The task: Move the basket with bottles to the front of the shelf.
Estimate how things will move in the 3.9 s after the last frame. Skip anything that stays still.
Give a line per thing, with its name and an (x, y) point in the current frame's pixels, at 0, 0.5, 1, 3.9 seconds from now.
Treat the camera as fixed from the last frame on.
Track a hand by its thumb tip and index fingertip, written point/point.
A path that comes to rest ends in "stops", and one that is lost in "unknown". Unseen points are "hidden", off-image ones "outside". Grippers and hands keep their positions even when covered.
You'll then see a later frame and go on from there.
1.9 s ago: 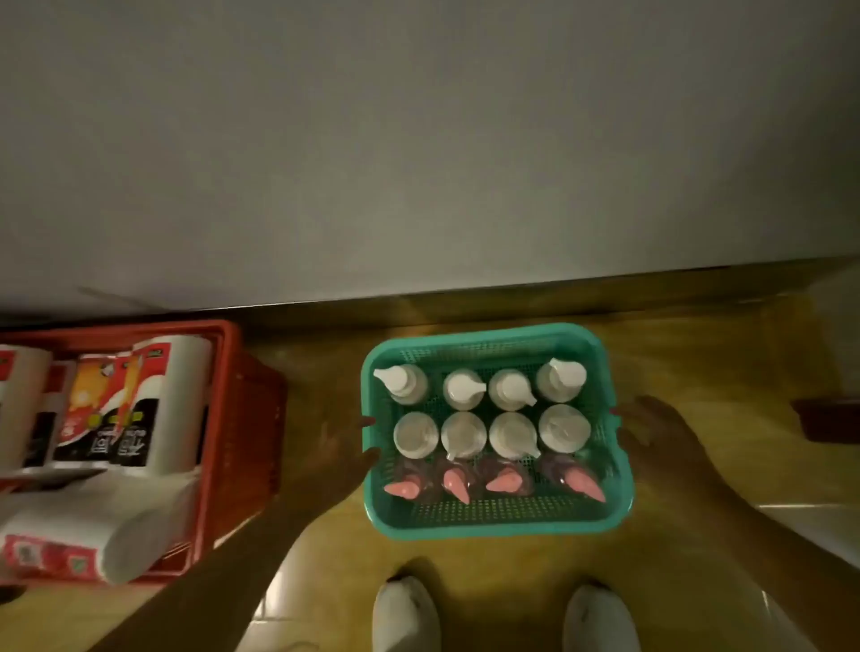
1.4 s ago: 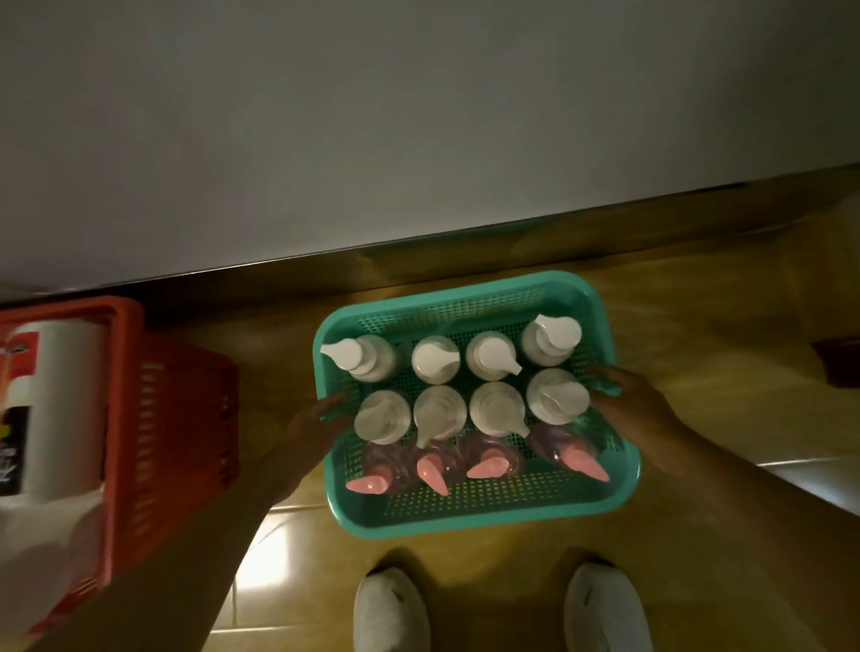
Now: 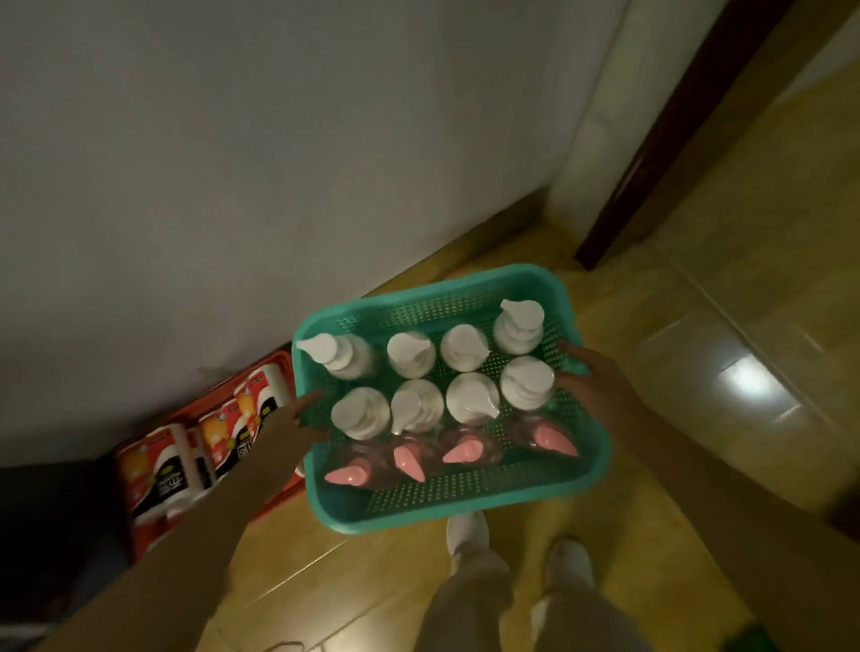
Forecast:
green plastic basket: (450, 401) (562, 635) outside outside
pink pump bottle: (540, 434) outside outside outside
pink pump bottle: (468, 448) outside outside outside
pink pump bottle: (411, 457) outside outside outside
pink pump bottle: (357, 469) outside outside outside
white pump bottle with blue label: (527, 382) (676, 642) outside outside
white pump bottle with blue label: (473, 399) outside outside outside
white pump bottle with blue label: (417, 406) (536, 651) outside outside
white pump bottle with blue label: (360, 413) (465, 642) outside outside
right hand: (546, 375)/(554, 342) outside/(746, 616) outside outside

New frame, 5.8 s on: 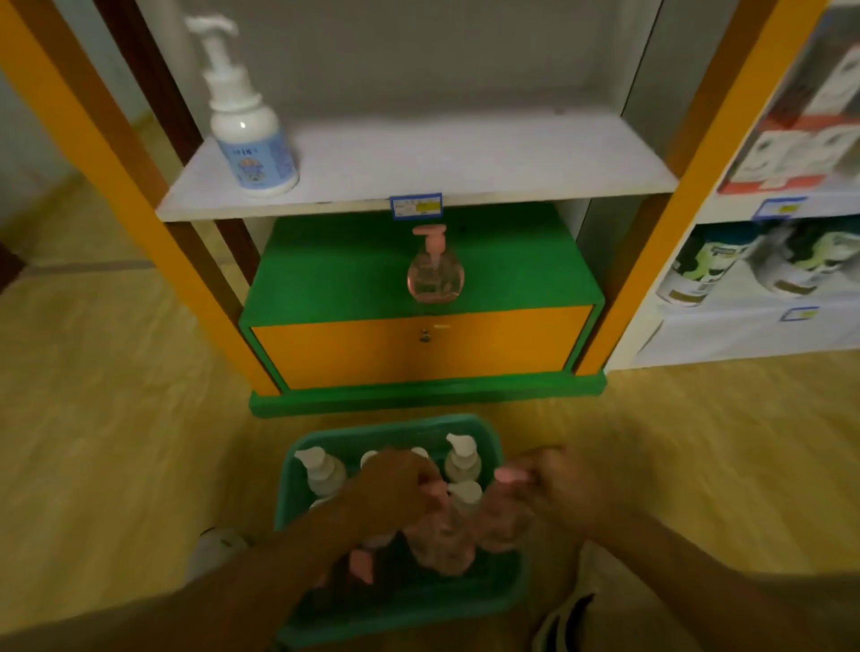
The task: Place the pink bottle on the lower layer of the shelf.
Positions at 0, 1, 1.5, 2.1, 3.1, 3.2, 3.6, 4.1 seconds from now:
pink pump bottle: (503, 514) (520, 273) (502, 269) stops
pink pump bottle: (439, 534) (405, 340) (407, 340) (455, 321) (571, 263) stops
left hand: (441, 494)/(442, 492) (401, 299)/(409, 290) (404, 304)/(410, 293) (466, 280)/(462, 268) (438, 321)/(452, 317) (436, 326)/(451, 321) (430, 337)/(446, 326) (408, 344)/(425, 336)
right hand: (500, 485)/(498, 491) (529, 236)/(527, 231) (507, 233)/(504, 228) (449, 339)/(452, 297) (572, 255)/(579, 236) (571, 258)/(577, 236) (570, 257)/(572, 233) (521, 307)/(520, 295)

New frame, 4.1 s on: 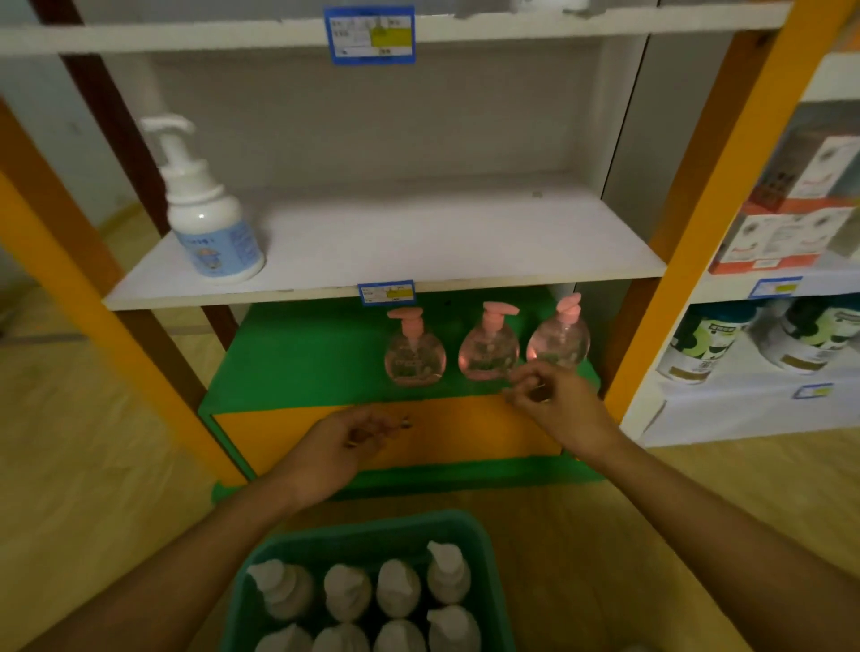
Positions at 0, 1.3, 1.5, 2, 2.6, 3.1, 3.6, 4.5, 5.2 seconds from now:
pink pump bottle: hidden outside outside (349, 550) (329, 375) (339, 356) stops
pink pump bottle: hidden outside outside (278, 569) (268, 458) (264, 443) (257, 435) (275, 357) (272, 358)
left hand: (379, 439)/(398, 431) outside outside (247, 562)/(263, 531) (241, 421)/(247, 401) (242, 406)/(248, 388) (231, 395)/(237, 379) (173, 422)/(192, 405) (192, 436)/(210, 422)
right hand: (507, 396)/(506, 382) outside outside (325, 538)/(319, 512) (329, 334)/(324, 328) (339, 325)/(330, 319) (317, 380)/(321, 334) (241, 348)/(244, 338) (235, 355)/(225, 329)

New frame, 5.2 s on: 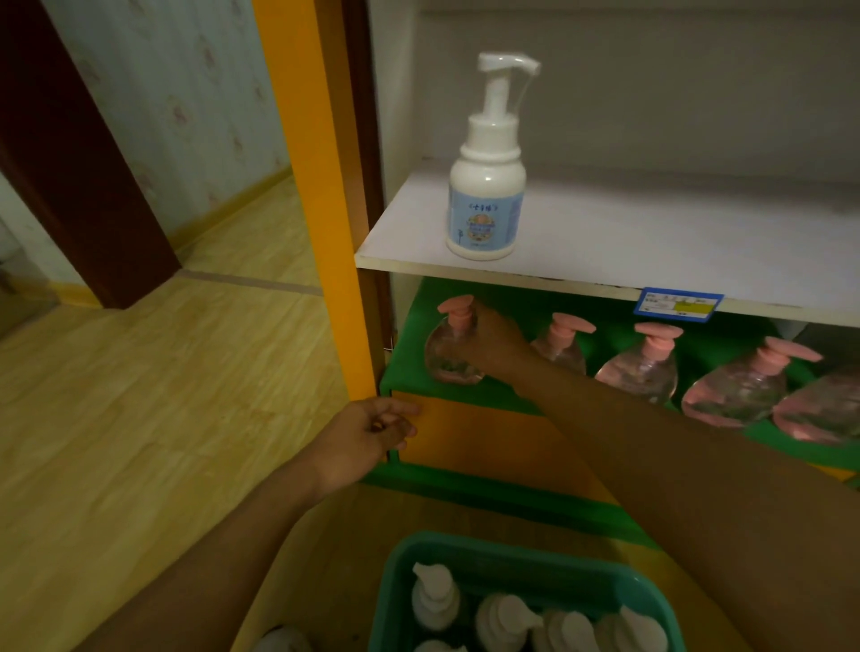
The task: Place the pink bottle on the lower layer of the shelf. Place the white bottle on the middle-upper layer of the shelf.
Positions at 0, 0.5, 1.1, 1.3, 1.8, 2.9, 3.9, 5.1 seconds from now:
white pump bottle with blue label: outside outside outside outside outside (776, 205) (597, 188) (603, 185)
white pump bottle with blue label: outside outside outside outside outside (587, 428) (483, 421) (707, 299)
left hand: (405, 419)/(422, 408) (500, 450)/(511, 429) outside outside outside/(664, 626) (647, 298)/(637, 259) (509, 344)/(510, 297) (677, 215)/(676, 191)
right hand: (446, 339)/(439, 309) (528, 426)/(522, 384) outside outside outside (845, 67)/(852, 25) (572, 175)/(613, 132) (745, 274)/(738, 218)

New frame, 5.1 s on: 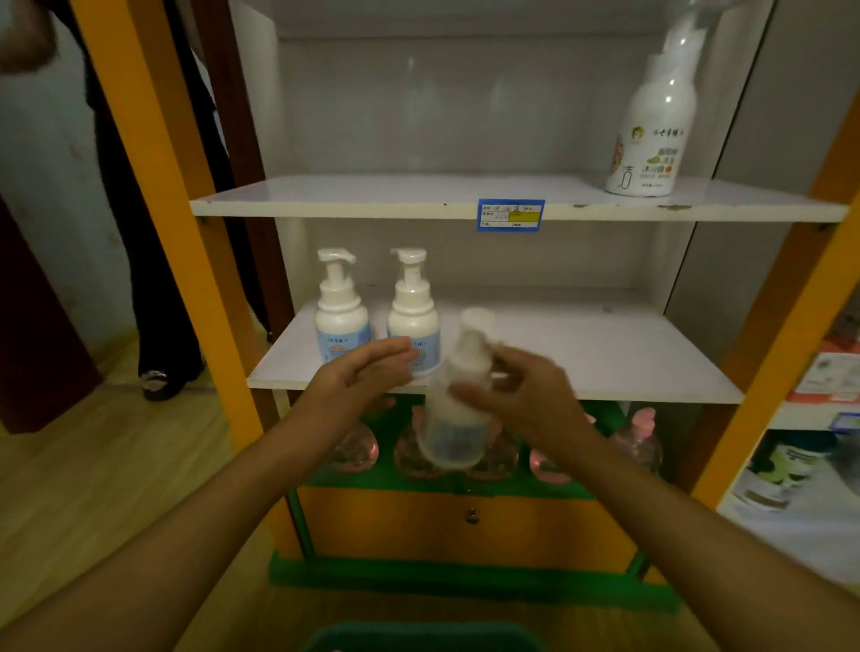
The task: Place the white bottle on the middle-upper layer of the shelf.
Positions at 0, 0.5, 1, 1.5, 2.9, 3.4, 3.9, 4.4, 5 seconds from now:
white pump bottle with blue label: (458, 401) (501, 324) stops
white pump bottle with blue label: outside outside outside outside outside (518, 498) (594, 322) (585, 326) (579, 326)
white pump bottle with blue label: outside outside outside outside outside (425, 530) (450, 474) (442, 478) (462, 475)
left hand: (403, 363)/(414, 344) (382, 425)/(397, 411) (382, 438)/(401, 425) (393, 536)/(409, 516) outside (420, 449)/(433, 418) (444, 389)/(459, 364) (437, 406)/(451, 382) (454, 408)/(470, 380)
right hand: (454, 390)/(460, 352) (489, 302)/(505, 285) (489, 307)/(502, 291) (451, 460)/(450, 452) outside (525, 452)/(522, 432) (587, 269)/(598, 261) (578, 284)/(586, 266) (573, 326)/(585, 295)

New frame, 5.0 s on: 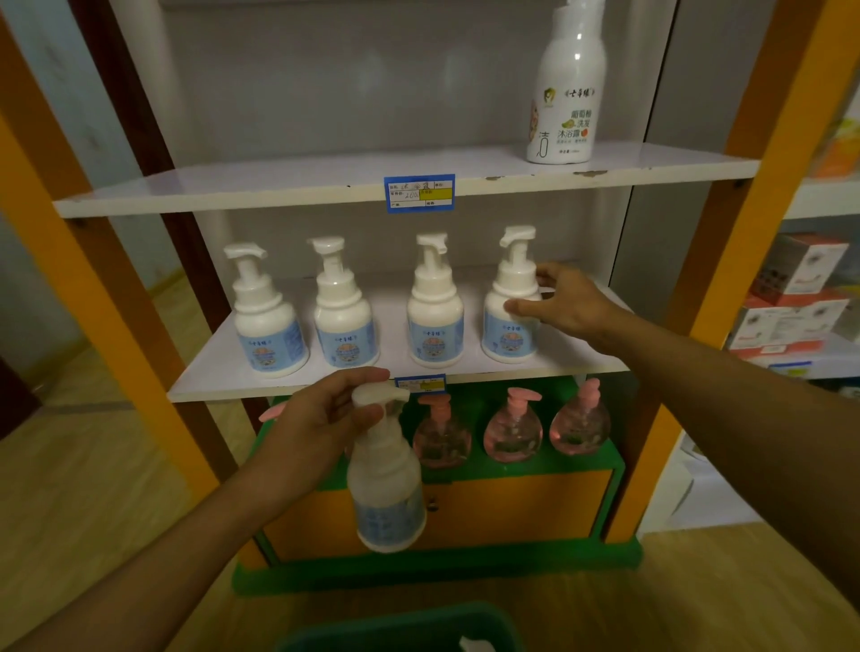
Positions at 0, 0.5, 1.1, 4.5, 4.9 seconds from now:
white pump bottle with blue label: (384, 477) (378, 477) (523, 454) (613, 300) (609, 300)
left hand: (377, 406)/(391, 375) (374, 396)/(389, 365) (516, 369)/(507, 330) unknown
right hand: (505, 305)/(519, 272) (520, 297)/(557, 252) (473, 417)/(475, 379) (597, 273)/(607, 253) (591, 272)/(610, 250)

